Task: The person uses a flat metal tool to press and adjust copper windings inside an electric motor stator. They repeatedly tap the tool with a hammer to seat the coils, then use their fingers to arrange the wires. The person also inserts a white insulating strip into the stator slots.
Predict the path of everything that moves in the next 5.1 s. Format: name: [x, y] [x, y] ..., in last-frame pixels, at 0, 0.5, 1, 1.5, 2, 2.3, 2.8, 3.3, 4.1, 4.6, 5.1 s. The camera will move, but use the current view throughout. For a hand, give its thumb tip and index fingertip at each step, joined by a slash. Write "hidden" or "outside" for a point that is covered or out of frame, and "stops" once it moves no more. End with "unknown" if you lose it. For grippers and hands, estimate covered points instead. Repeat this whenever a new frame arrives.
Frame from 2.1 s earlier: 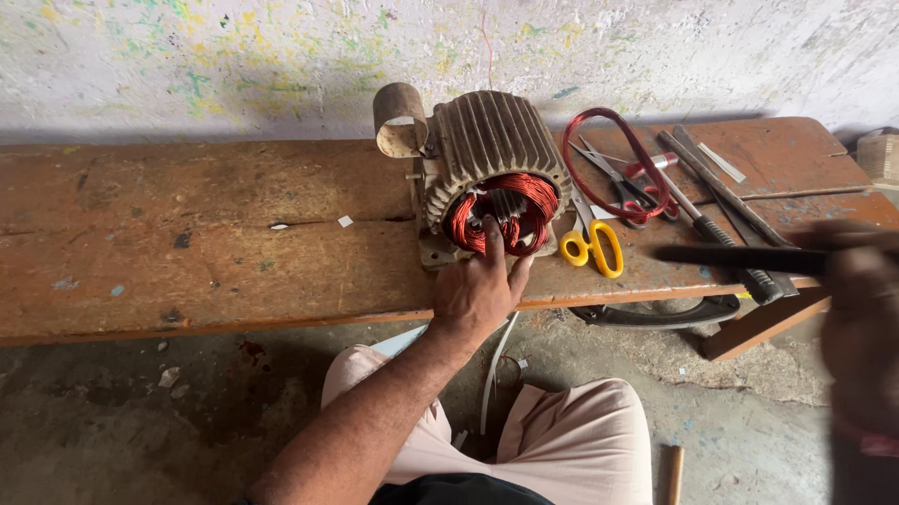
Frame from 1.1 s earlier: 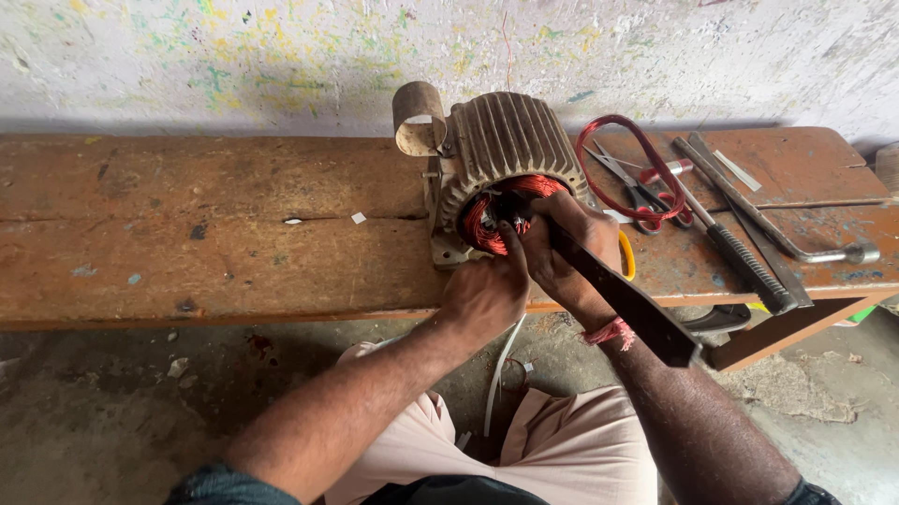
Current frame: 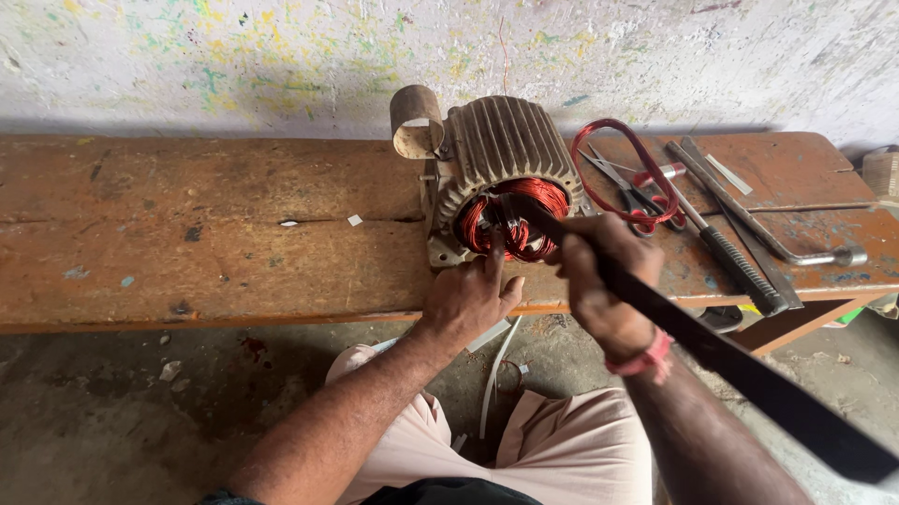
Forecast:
long flat black metal tool: [674, 321] [612, 300] [630, 370] [590, 310] [599, 351] [595, 375] [670, 366] [633, 295] [685, 323] [579, 328] [606, 348]
right hand: [571, 233]/[555, 231] [534, 233]/[529, 229] [556, 289]/[549, 283] [518, 231]/[519, 216] [537, 267]/[537, 260] [542, 296]/[545, 282] [592, 275]/[584, 265] [542, 223]/[538, 219] [566, 267]/[558, 256] [518, 244]/[519, 226] [535, 262]/[539, 253]

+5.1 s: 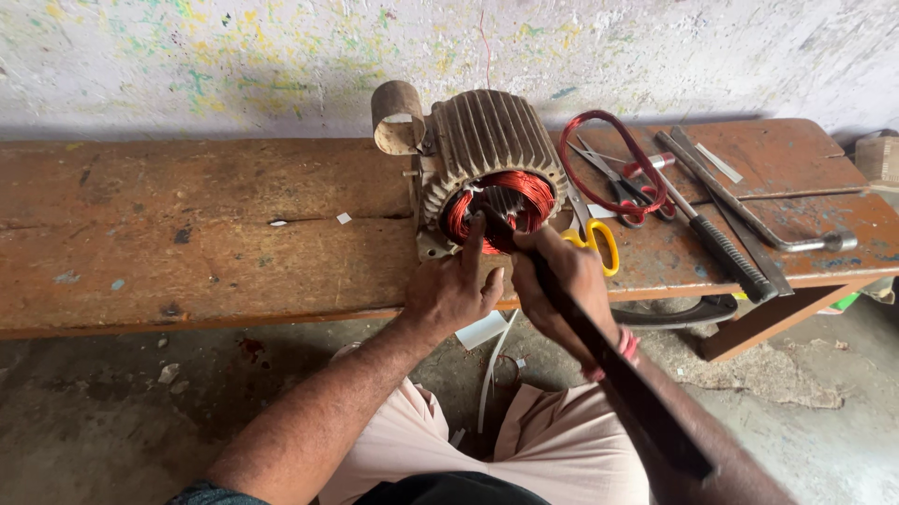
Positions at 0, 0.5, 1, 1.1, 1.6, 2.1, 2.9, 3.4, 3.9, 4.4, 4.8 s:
long flat black metal tool: [590, 337] [685, 362] [550, 290] [550, 286] [579, 379] [689, 342] [549, 288] [614, 344] [620, 368] [612, 364] [631, 338]
left hand: [498, 273]/[474, 213] [502, 277]/[484, 215] [506, 273]/[486, 217] [503, 274]/[481, 218] [497, 274]/[478, 212] [503, 275]/[486, 237] [499, 272]/[479, 232] [495, 268]/[475, 221] [494, 271]/[481, 222] [503, 270]/[482, 230] [482, 271]/[486, 231]
right hand: [518, 253]/[522, 244] [578, 268]/[570, 262] [496, 221]/[500, 205] [496, 218]/[500, 204] [523, 292]/[526, 279] [585, 260]/[576, 258] [495, 215]/[498, 204] [528, 268]/[533, 262] [553, 289]/[555, 287] [554, 293]/[556, 293] [535, 248]/[540, 241]

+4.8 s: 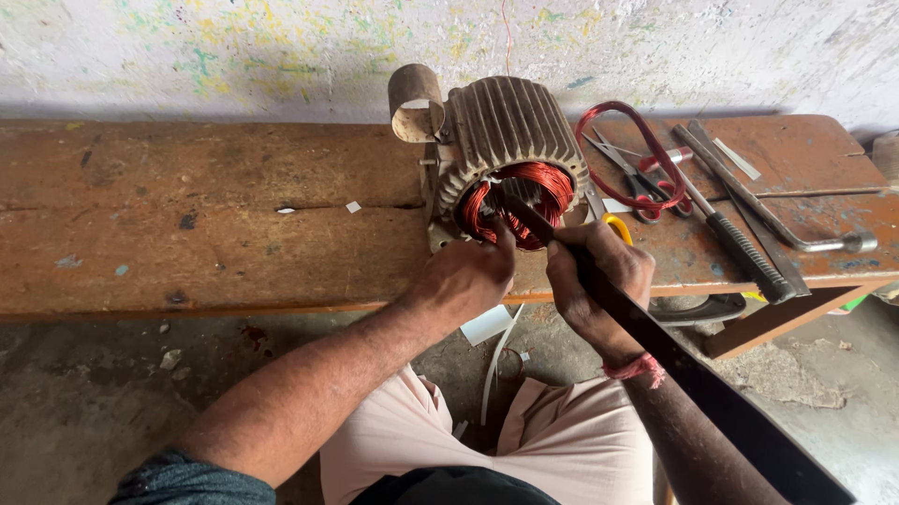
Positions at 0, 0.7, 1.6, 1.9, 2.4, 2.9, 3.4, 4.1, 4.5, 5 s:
long flat black metal tool: [653, 338] [634, 280] [673, 308] [686, 290] [720, 257] [645, 324] [586, 277] [605, 301] [616, 374] [707, 325]
left hand: [496, 266]/[501, 225] [518, 277]/[494, 212] [530, 281]/[491, 216] [536, 271]/[484, 216] [513, 281]/[492, 220] [509, 272]/[502, 233] [506, 260]/[508, 249] [487, 266]/[410, 214] [503, 215]/[418, 188] [506, 216]/[413, 187]
right hand: [556, 244]/[561, 237] [556, 224]/[542, 200] [589, 266]/[561, 241] [593, 268]/[562, 242] [615, 249]/[579, 228] [581, 247]/[563, 218] [529, 223]/[521, 190] [551, 254]/[538, 217] [562, 305]/[551, 268] [629, 291]/[599, 262]

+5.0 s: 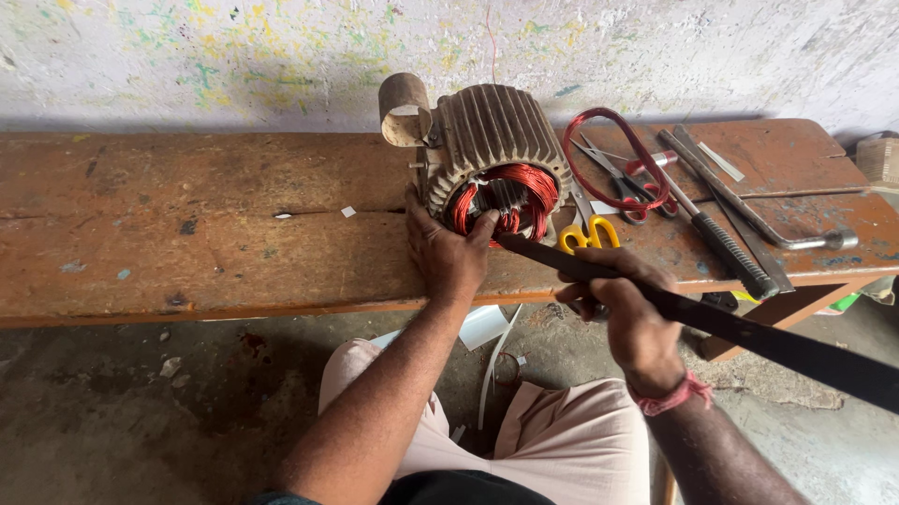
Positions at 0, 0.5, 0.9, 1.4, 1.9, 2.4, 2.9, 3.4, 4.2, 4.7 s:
long flat black metal tool: [688, 313] [588, 339] [601, 270] [605, 309] [643, 326] [687, 299] [563, 279] [582, 330] [673, 317] [614, 320]
right hand: [614, 282]/[585, 256] [535, 248]/[525, 219] [531, 210]/[519, 191] [550, 250]/[535, 223] [564, 270]/[548, 241] [612, 256]/[585, 229] [513, 214]/[508, 190] [531, 261]/[523, 233] [585, 276]/[567, 252] [555, 243]/[542, 219]

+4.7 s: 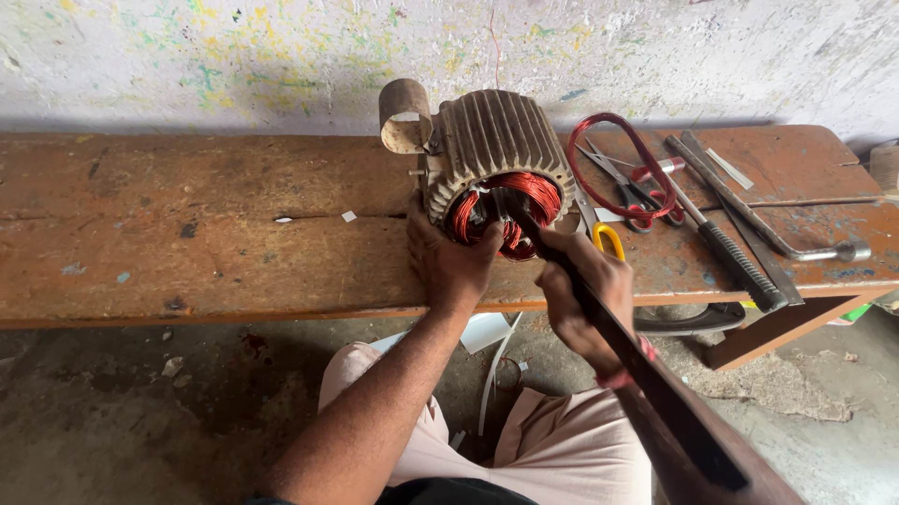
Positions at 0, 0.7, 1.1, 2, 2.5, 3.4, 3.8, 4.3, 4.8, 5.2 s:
long flat black metal tool: [618, 338] [604, 291] [620, 282] [689, 309] [588, 345] [579, 324] [576, 370] [687, 352] [617, 341] [619, 346]
right hand: [558, 256]/[545, 232] [540, 228]/[525, 211] [542, 230]/[527, 206] [615, 273]/[588, 253] [536, 268]/[525, 238] [520, 244]/[514, 218] [534, 304]/[526, 269] [603, 307]/[579, 282] [543, 265]/[529, 236] [545, 259]/[530, 230]

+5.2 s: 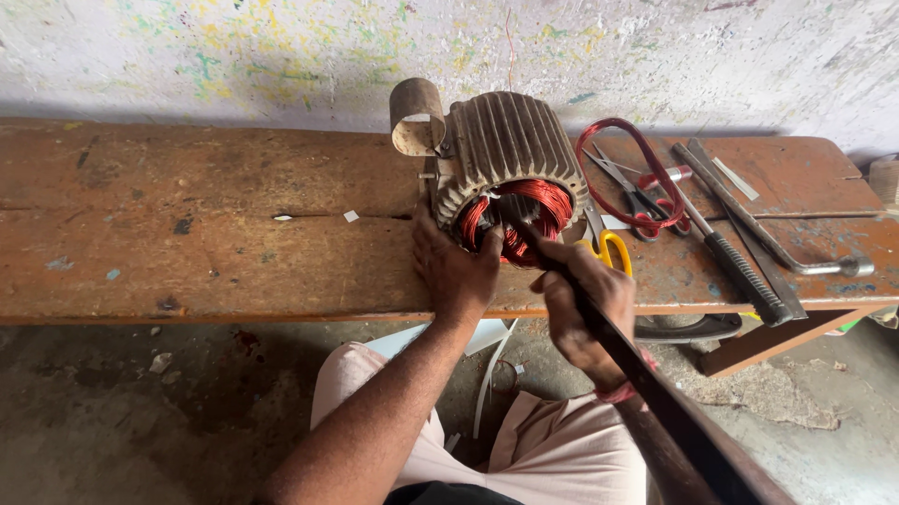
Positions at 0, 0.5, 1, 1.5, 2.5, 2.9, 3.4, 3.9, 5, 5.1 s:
long flat black metal tool: [632, 363] [572, 312] [590, 368] [661, 388] [629, 330] [567, 302] [621, 368] [678, 360] [566, 333] [559, 311]
right hand: [558, 271]/[543, 240] [521, 235]/[519, 211] [543, 291]/[539, 258] [581, 318]/[565, 288] [567, 270]/[550, 244] [519, 233]/[516, 206] [560, 294]/[546, 262] [588, 301]/[570, 273] [528, 257]/[521, 232] [521, 243]/[516, 220]

